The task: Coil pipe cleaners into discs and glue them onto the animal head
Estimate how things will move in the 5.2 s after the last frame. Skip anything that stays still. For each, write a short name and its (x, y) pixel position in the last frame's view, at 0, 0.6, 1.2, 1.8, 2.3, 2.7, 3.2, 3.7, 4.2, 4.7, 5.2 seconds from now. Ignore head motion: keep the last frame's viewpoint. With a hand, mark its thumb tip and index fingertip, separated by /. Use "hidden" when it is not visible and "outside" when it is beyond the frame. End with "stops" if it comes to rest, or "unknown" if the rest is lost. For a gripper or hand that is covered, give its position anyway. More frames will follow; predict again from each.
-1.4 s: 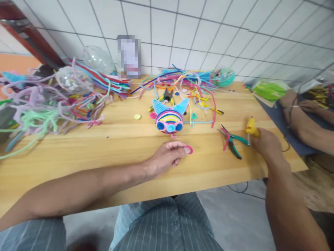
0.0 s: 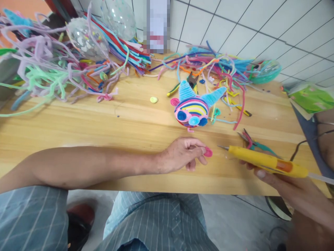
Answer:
yellow hot glue gun: hidden (227, 151) (226, 146) (224, 148) (225, 151) (259, 157) (259, 161) (255, 160) (255, 160) (256, 161) (258, 162)

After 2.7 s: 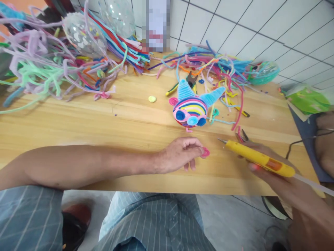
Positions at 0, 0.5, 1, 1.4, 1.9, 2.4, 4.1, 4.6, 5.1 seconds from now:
pink coiled pipe-cleaner disc: (205, 152) (205, 154) (206, 155) (206, 155) (206, 155) (206, 155) (207, 155) (208, 159) (208, 159)
yellow hot glue gun: (257, 158) (257, 162) (253, 161) (253, 161) (254, 162) (256, 163) (282, 138) (288, 134) (300, 131)
left hand: (207, 151)/(205, 156) (208, 153)/(204, 158) (208, 154)/(205, 159) (208, 153)/(205, 159) (208, 154)/(205, 159) (207, 153)/(204, 158) (210, 154)/(201, 159) (213, 158)/(203, 163) (213, 158)/(204, 163)
right hand: (245, 163)/(241, 155) (250, 172)/(241, 170) (247, 172)/(242, 169) (245, 172)/(240, 172) (246, 173)/(240, 173) (247, 173)/(242, 174) (285, 148)/(284, 146) (287, 144)/(287, 145) (301, 140)/(300, 145)

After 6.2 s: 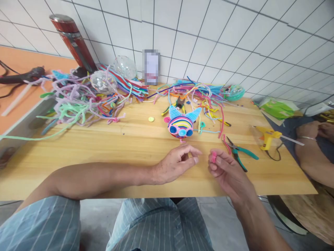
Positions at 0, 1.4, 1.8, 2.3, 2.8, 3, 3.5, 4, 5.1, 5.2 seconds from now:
pink coiled pipe-cleaner disc: (213, 158) (196, 123) stops
left hand: (199, 159)/(201, 157) (175, 135)/(168, 116) (176, 134)/(166, 113) (177, 135)/(167, 114) (177, 135)/(168, 114) (177, 135)/(168, 114) (177, 135)/(167, 114) (176, 135)/(168, 114) (180, 138)/(172, 117) (181, 138)/(173, 118)
right hand: (214, 157)/(211, 153) (197, 123)/(196, 123) (196, 124)/(196, 123) (196, 124)/(196, 123) (196, 125)/(197, 122) (196, 125)/(197, 122) (195, 125)/(194, 124) (197, 128)/(195, 122) (195, 127)/(192, 124) (194, 127)/(192, 123)

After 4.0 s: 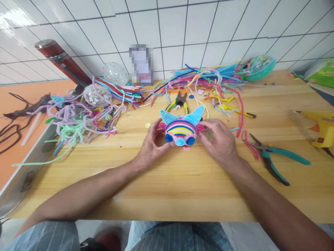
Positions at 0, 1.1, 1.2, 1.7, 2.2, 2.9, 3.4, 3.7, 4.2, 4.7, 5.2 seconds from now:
left hand: (174, 144)/(163, 119) (178, 147)/(168, 121) (179, 148)/(169, 122) (179, 148)/(170, 125) (179, 149)/(169, 126) (179, 149)/(170, 124) (179, 149)/(169, 125) (179, 149)/(169, 125) (180, 149)/(170, 125) (182, 153)/(170, 120) (163, 132)/(165, 129)
right hand: (201, 130)/(197, 124) (199, 129)/(195, 125) (198, 129)/(194, 125) (198, 130)/(194, 126) (198, 130)/(193, 128) (201, 130)/(200, 119) (197, 129)/(195, 129) (198, 128)/(196, 127) (200, 129)/(198, 121) (262, 134)/(255, 142) (191, 143)/(191, 133)

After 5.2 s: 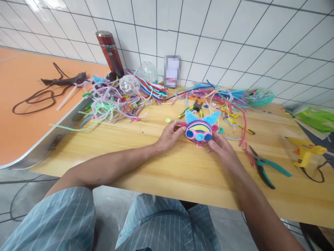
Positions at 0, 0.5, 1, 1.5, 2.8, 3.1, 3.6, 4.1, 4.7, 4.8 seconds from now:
left hand: (188, 127)/(186, 126) (187, 124)/(186, 126) (189, 125)/(189, 128) (188, 126)/(189, 129) (217, 212)/(213, 186) (161, 161)/(150, 168) (175, 190)/(169, 182) (223, 189)/(215, 199) (194, 162)/(188, 168) (188, 160)/(183, 165)
right hand: (208, 140)/(206, 134) (211, 138)/(207, 133) (208, 137)/(206, 134) (208, 137)/(206, 133) (196, 195)/(188, 188) (219, 231)/(207, 211) (254, 227)/(241, 230) (214, 184)/(213, 199) (204, 163)/(201, 177) (203, 164)/(200, 176)

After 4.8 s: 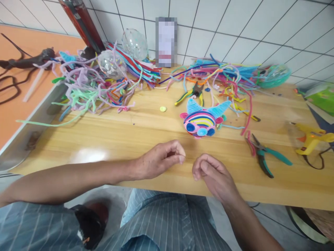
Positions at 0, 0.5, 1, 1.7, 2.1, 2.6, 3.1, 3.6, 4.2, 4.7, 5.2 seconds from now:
left hand: (184, 157)/(178, 161) (177, 135)/(172, 121) (185, 117)/(182, 116) (192, 127)/(187, 108) (202, 101)/(189, 109) (202, 100)/(187, 112) (204, 102)/(186, 111) (201, 106)/(187, 111) (204, 100)/(185, 108) (201, 119)/(194, 115) (201, 108)/(193, 113)
right hand: (201, 161)/(197, 172) (217, 140)/(220, 130) (205, 137)/(208, 123) (209, 137)/(212, 122) (219, 110)/(222, 105) (209, 117)/(212, 110) (208, 118)/(209, 114) (207, 119)/(208, 114) (224, 110)/(218, 109) (223, 111)/(221, 115) (217, 115)/(216, 115)

